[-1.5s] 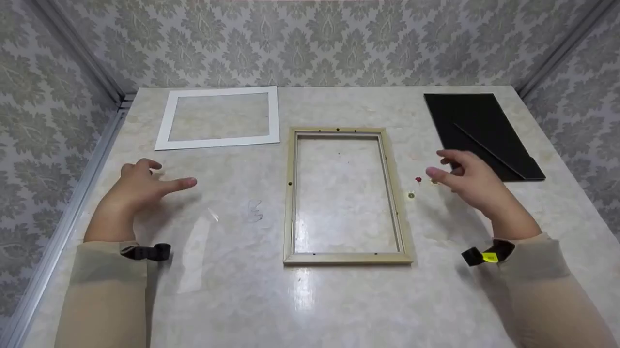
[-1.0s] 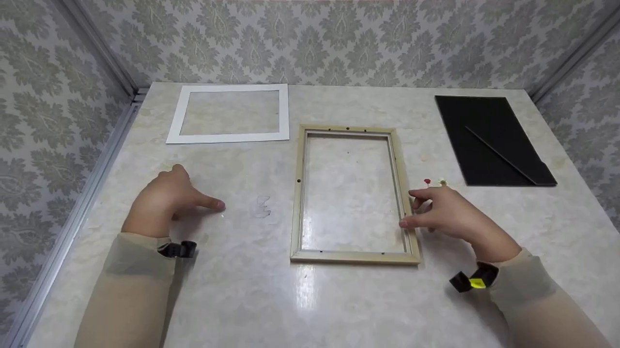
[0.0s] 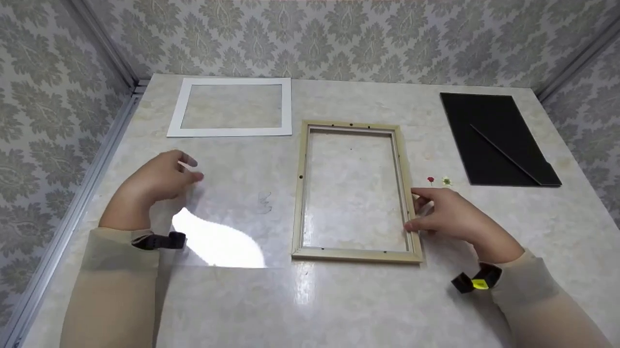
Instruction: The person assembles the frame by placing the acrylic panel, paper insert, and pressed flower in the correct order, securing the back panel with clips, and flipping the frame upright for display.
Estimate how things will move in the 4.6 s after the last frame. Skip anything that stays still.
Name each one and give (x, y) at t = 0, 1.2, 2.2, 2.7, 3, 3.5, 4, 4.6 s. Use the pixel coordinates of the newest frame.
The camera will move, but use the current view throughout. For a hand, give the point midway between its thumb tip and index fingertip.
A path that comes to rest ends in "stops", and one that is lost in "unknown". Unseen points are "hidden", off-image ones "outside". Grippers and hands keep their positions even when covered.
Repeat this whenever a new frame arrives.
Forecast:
clear acrylic panel: (237, 205) (222, 151) (349, 181) (354, 187) stops
left hand: (194, 169) (196, 105) (295, 127) (306, 143) (309, 146) (309, 155) (306, 160) (306, 167)

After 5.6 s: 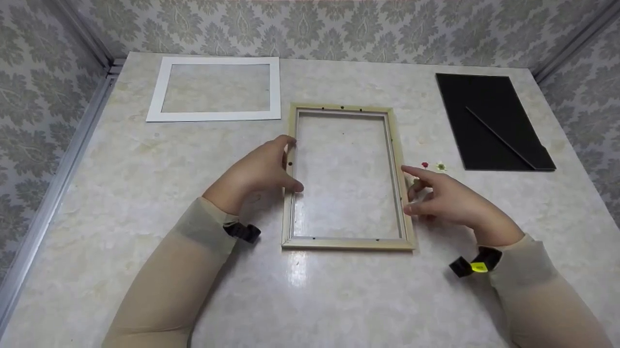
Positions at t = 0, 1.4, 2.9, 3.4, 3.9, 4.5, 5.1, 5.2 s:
white paper mat insert: (216, 88) (216, 88) (210, 71) (216, 47) (281, 44) (324, 104) (337, 138) (339, 145)
left hand: (293, 162) (281, 159) (153, 83) (136, 54) (185, 32) (253, 63) (275, 87) (279, 92)

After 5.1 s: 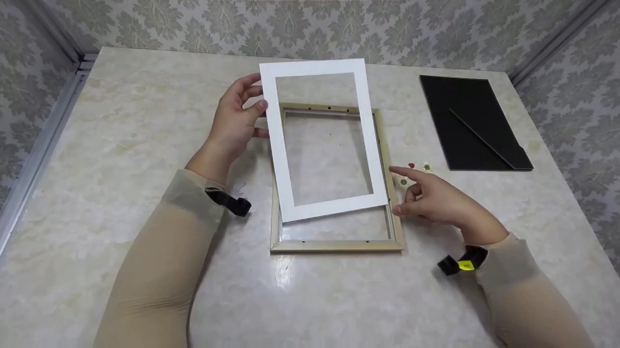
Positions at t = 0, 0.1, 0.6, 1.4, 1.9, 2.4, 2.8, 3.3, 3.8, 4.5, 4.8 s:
white paper mat insert: (325, 139) (327, 146) (334, 164) (332, 174) stops
white pressed daisy: (426, 167) (426, 167) (426, 167) (426, 167) (426, 167) (426, 167) (426, 167) (426, 168) (426, 168) (422, 151) (387, 134)
left hand: (261, 87) (265, 91) (280, 108) (283, 133) (282, 133) (282, 133) (283, 134) (283, 134) (283, 134) (278, 129) (278, 128)
right hand: (385, 187) (385, 188) (385, 188) (384, 188) (421, 162) (427, 163) (423, 165) (426, 165) (423, 168) (417, 152) (385, 133)

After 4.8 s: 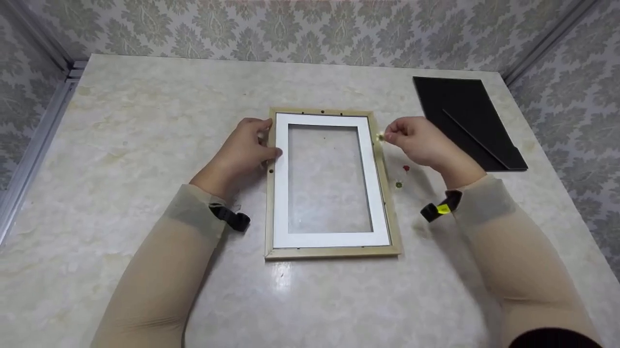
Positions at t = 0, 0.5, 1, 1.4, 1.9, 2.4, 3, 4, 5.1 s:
white pressed daisy: (381, 137) (343, 136) (338, 142) stops
small red pressed flower: (406, 168) (406, 168) (406, 168) (406, 168) (406, 168) (408, 168) (409, 166) (316, 142) (304, 141)
right hand: (379, 136) (343, 135) (349, 134) (400, 146) (402, 170) (404, 168) (409, 168) (321, 147) (396, 167)

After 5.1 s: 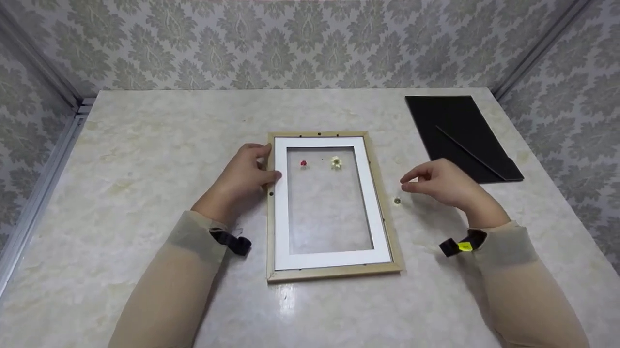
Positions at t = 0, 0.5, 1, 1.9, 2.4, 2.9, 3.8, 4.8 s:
white pressed daisy: (397, 200) (397, 200) (397, 200) (364, 186) (342, 197) stops
right hand: (395, 184) (394, 194) (394, 196) (362, 181) (340, 178) (385, 144) (391, 158) (394, 155)

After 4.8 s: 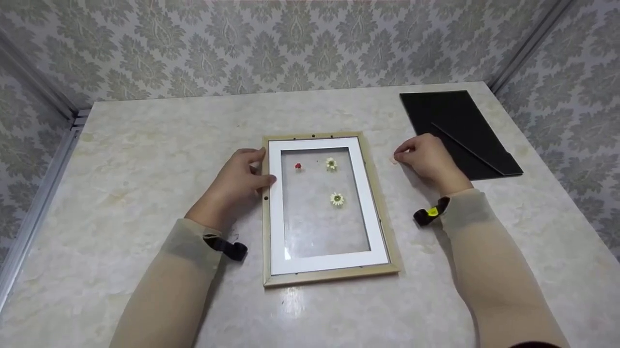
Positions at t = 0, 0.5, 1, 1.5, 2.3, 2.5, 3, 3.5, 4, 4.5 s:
pale peach pressed flower: (394, 160) (394, 158) (385, 153) (332, 181) (311, 218) stops
right hand: (390, 154) (389, 154) (382, 149) (328, 174) (301, 197) (312, 188) (377, 164) (432, 137) (487, 128) (491, 149)

